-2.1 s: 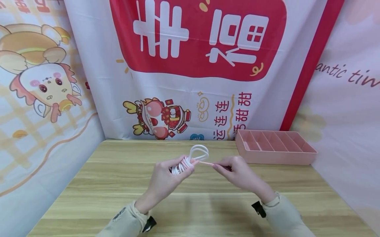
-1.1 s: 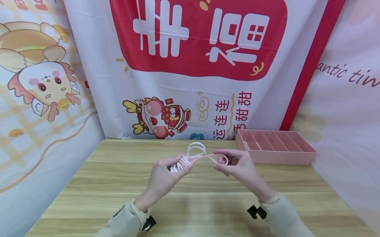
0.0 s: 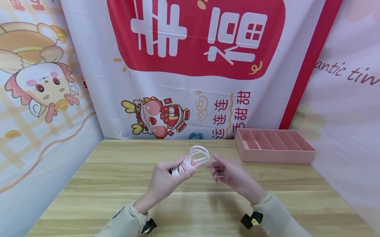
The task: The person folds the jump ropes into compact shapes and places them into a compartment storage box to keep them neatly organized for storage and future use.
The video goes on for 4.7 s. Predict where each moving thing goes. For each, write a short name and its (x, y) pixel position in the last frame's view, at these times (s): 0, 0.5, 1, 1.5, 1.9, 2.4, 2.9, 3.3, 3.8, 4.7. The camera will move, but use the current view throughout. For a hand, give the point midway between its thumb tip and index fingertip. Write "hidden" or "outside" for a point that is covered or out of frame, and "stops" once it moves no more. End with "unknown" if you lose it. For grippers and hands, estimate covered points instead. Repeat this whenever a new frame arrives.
pink and white jump rope: (186, 166) (196, 185) (199, 186) (193, 177) (193, 176) (192, 173) (194, 175) (192, 173) stops
left hand: (189, 165) (201, 184) (204, 186) (197, 175) stops
right hand: (207, 160) (202, 164) (211, 159) (222, 147) (221, 148) (215, 154) (211, 167) (208, 167) (206, 166) (204, 160)

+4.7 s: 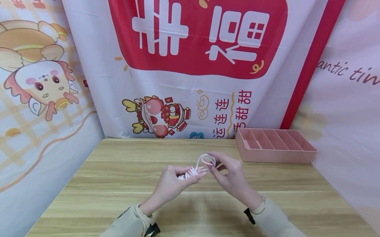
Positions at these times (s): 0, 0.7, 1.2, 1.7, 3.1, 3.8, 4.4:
pink and white jump rope: (192, 172) (186, 166) (185, 164) (185, 164) (175, 160) (176, 160) (184, 163)
left hand: (196, 173) (188, 162) (183, 155) (183, 153) (173, 150) (173, 149) (184, 156)
right hand: (205, 160) (215, 155) (207, 164) (204, 168) (207, 164) (205, 167) (209, 162)

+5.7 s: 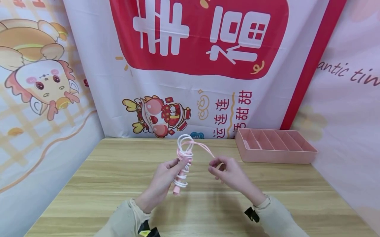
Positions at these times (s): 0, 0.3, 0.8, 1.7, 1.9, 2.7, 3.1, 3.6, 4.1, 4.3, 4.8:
pink and white jump rope: (183, 165) (184, 166) (182, 165) (188, 169) (188, 170) (191, 170) (191, 170) (191, 168) (192, 169) stops
right hand: (206, 167) (206, 167) (205, 166) (198, 173) (197, 174) (193, 179) (190, 182) (189, 182) (190, 182) (190, 182) (191, 179)

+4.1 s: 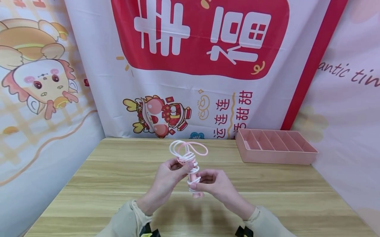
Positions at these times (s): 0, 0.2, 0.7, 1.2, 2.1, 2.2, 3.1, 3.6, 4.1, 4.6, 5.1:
pink and white jump rope: (192, 169) (192, 169) (193, 167) (204, 156) (245, 144) (249, 141) (257, 140) (254, 141) (250, 141) (249, 143) (250, 144)
right hand: (189, 182) (189, 182) (191, 179) (202, 169) (242, 155) (246, 154) (256, 149) (254, 146) (248, 145) stops

